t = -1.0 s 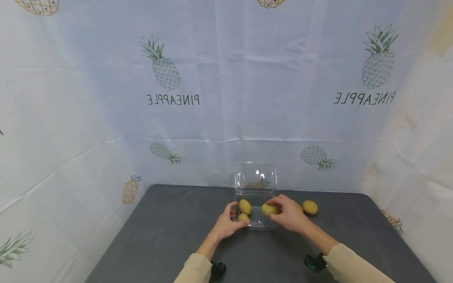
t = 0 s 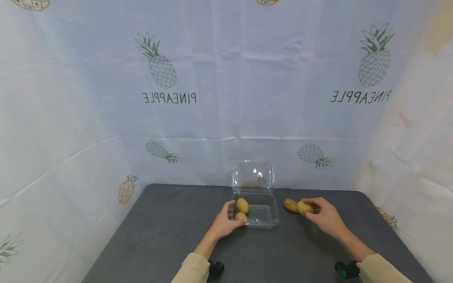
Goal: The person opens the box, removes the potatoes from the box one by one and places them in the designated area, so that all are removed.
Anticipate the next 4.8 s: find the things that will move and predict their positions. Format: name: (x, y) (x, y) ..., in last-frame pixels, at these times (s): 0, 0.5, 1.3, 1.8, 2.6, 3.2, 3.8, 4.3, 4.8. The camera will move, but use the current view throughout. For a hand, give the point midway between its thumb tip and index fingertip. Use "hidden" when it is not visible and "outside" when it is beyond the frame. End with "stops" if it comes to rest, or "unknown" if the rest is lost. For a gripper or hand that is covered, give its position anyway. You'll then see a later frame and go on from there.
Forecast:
yellow potato: (305, 208) (319, 205) (322, 206) stops
right hand: (306, 209) (322, 207) (324, 207) (321, 202) (292, 205) (274, 212) (261, 212) (254, 213) (247, 216)

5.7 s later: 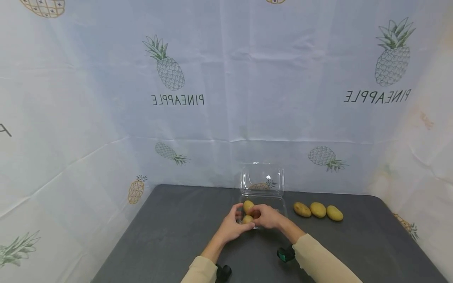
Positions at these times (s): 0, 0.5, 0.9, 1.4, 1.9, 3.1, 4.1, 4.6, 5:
yellow potato: (248, 220) (252, 219) (256, 219) (260, 218) (266, 215) (301, 215) (310, 222) stops
right hand: (249, 222) (252, 222) (256, 222) (260, 220) (267, 216) (303, 216) (312, 224) (310, 220) (300, 213)

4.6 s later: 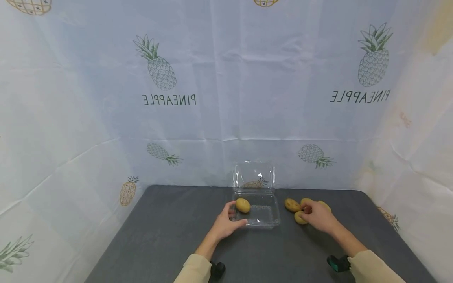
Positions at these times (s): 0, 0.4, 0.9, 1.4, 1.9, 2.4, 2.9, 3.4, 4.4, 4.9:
yellow potato: (243, 205) (243, 205) (243, 205) (243, 205) (243, 205) (243, 205) (243, 205) (245, 206) (256, 207) (267, 211)
right hand: (301, 215) (291, 209) (273, 204) (262, 205) (252, 204) (245, 204) (243, 205) (245, 207) (256, 209) (268, 213)

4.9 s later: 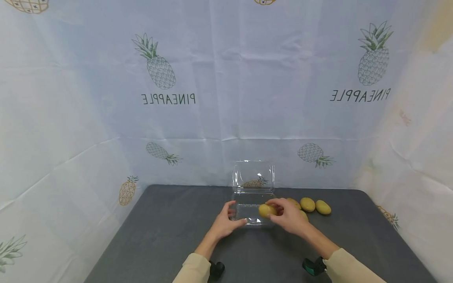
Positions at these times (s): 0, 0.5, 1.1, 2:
yellow potato: (267, 211) (283, 212) (303, 210) (318, 217)
right hand: (268, 213) (284, 215) (305, 210) (321, 218)

